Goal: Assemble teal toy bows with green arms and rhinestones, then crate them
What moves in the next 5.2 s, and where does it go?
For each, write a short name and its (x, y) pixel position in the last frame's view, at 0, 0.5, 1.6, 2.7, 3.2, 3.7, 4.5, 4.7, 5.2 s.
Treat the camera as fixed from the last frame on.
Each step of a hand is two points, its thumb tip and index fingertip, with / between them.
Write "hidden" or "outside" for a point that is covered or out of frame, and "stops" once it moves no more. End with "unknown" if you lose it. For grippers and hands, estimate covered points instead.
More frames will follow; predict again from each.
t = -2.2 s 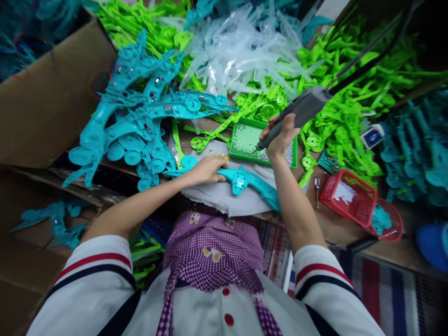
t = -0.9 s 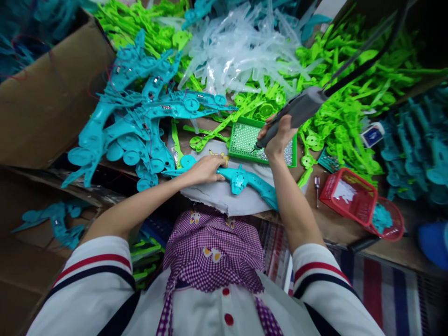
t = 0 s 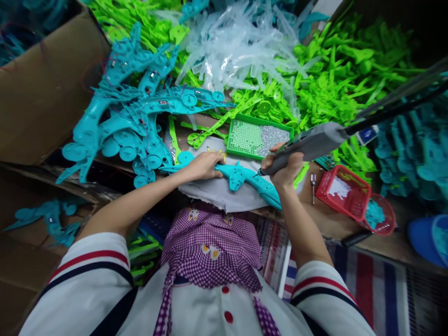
gray electric screwdriver: (307, 147) (302, 152) (354, 113) (319, 154) (309, 154) (298, 110) (293, 112) (295, 111) (334, 153)
right hand: (300, 152)/(273, 151) (293, 159)/(270, 157) (352, 122)/(299, 121) (317, 163)/(282, 155) (300, 162)/(275, 160) (297, 107)/(273, 113) (287, 114)/(264, 116) (291, 110)/(270, 110) (333, 165)/(292, 160)

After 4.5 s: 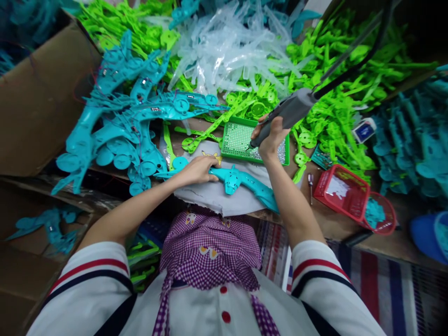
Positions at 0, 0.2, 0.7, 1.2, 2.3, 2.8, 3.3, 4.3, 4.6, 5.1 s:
gray electric screwdriver: (286, 115) (288, 114) (327, 156) (312, 157) (357, 178) (309, 197) (312, 170) (319, 112) stops
teal toy bow with green arms: (232, 179) (232, 179) (232, 178) (232, 179) (231, 180) (231, 180) (231, 180) (231, 181) (239, 180) (256, 184)
left hand: (217, 179)/(219, 170) (217, 179)/(219, 170) (217, 179)/(219, 170) (218, 179)/(219, 170) (272, 205)/(268, 199) (236, 218)/(245, 227) (242, 204)/(239, 203) (174, 184)/(166, 169) (165, 186)/(167, 175) (181, 167)/(184, 171)
right hand: (277, 118)/(256, 120) (281, 114)/(261, 114) (323, 171)/(284, 165) (308, 164)/(278, 164) (379, 203)/(301, 181) (325, 222)/(261, 204) (304, 200)/(239, 181) unknown

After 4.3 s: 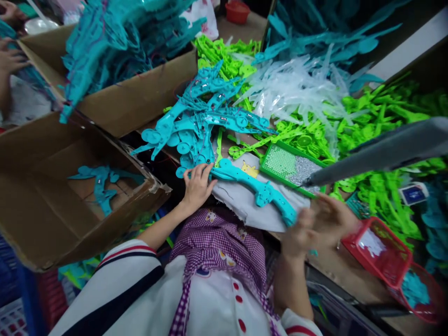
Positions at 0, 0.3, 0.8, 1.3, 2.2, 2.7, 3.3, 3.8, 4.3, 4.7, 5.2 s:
gray electric screwdriver: (382, 155) (382, 155) (382, 155) (382, 155) (360, 106) (324, 119) (317, 132) (328, 134) (308, 153) (299, 157) (289, 158)
teal toy bow with green arms: (265, 193) (272, 195) (288, 205) (286, 208) (283, 209) (285, 208) (280, 209) (280, 207) (284, 203) stops
left hand: (216, 178)/(215, 163) (209, 177)/(213, 168) (228, 166)/(227, 170) (239, 176)/(237, 172) (241, 182)/(239, 171) (243, 181)/(240, 170) (242, 183)/(240, 168) (243, 183)/(240, 170) stops

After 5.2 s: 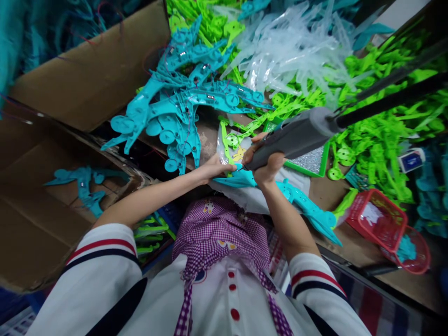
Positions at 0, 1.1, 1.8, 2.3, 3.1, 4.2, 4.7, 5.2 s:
gray electric screwdriver: (293, 138) (397, 149) (324, 108) (389, 109) (261, 156) (325, 105) (343, 103) (395, 127)
left hand: (239, 170)/(238, 156) (221, 180)/(215, 163) (225, 175)/(219, 175) (224, 174)/(219, 174) (223, 174)/(221, 174) (218, 173)/(218, 173) (214, 180)/(211, 173) (266, 164)/(266, 160)
right hand: (279, 156)/(251, 143) (384, 154)/(327, 122) (319, 112)/(294, 114) (371, 122)/(322, 111) (246, 176)/(226, 161) (319, 111)/(296, 112) (334, 110)/(306, 107) (377, 144)/(314, 126)

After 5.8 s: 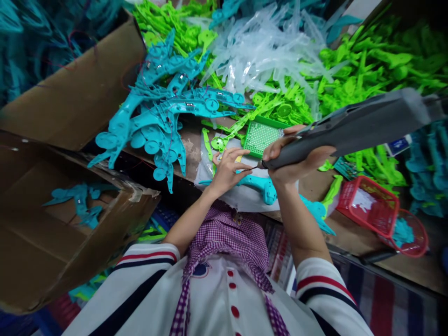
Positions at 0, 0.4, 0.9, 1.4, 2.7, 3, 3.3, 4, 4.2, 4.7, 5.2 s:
gray electric screwdriver: (346, 132) (330, 143) (289, 146) (269, 155) (322, 142) (318, 149) (297, 151) (372, 113) (344, 110) (323, 105) (318, 108)
teal toy bow with green arms: (269, 189) (269, 189) (269, 186) (270, 183) (267, 190) (267, 190) (267, 190) (261, 181) stops
left hand: (252, 170)/(251, 171) (250, 172)/(248, 170) (236, 186)/(238, 173) (235, 186)/(235, 176) (248, 184)/(249, 177) (247, 184)/(248, 177) (248, 183)/(247, 177) (242, 180)/(246, 168) (246, 180)/(250, 172) stops
right hand: (330, 151)/(283, 133) (308, 160)/(275, 139) (278, 159)/(253, 149) (264, 168)/(247, 160) (320, 152)/(280, 141) (307, 163)/(273, 149) (285, 164)/(262, 152) (356, 129)/(320, 122) (336, 115)/(307, 116) (314, 114)/(289, 113) (304, 111)/(286, 106)

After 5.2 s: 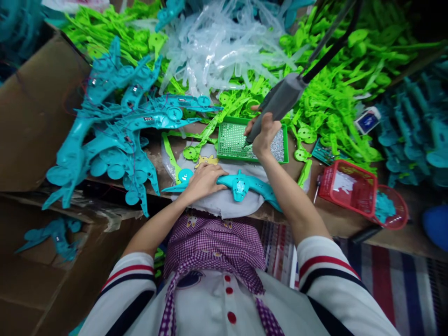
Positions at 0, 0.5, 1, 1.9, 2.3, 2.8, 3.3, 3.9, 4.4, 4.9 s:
gray electric screwdriver: (277, 105) (356, 181) (352, 179) (358, 187) (406, 161) (290, 98) (299, 98) outside (389, 217) (379, 218)
teal toy bow with green arms: (239, 185) (240, 185) (241, 185) (243, 185) (242, 184) (240, 184) (241, 185) (250, 190) stops
left hand: (226, 185)/(229, 176) (227, 185)/(229, 176) (225, 185)/(228, 175) (225, 185)/(227, 174) (226, 186)/(228, 175) (226, 185)/(229, 175) (226, 186)/(229, 175) (318, 232)/(309, 235) (314, 215)/(309, 222) (313, 217)/(305, 225)
right hand: (262, 111)/(248, 106) (346, 197)/(304, 172) (343, 196)/(301, 171) (340, 197)/(314, 182) (369, 163)/(313, 141) (279, 106)/(262, 109) (290, 105)/(269, 99) (435, 252)/(364, 200) (367, 227)/(328, 199) (359, 229)/(327, 206)

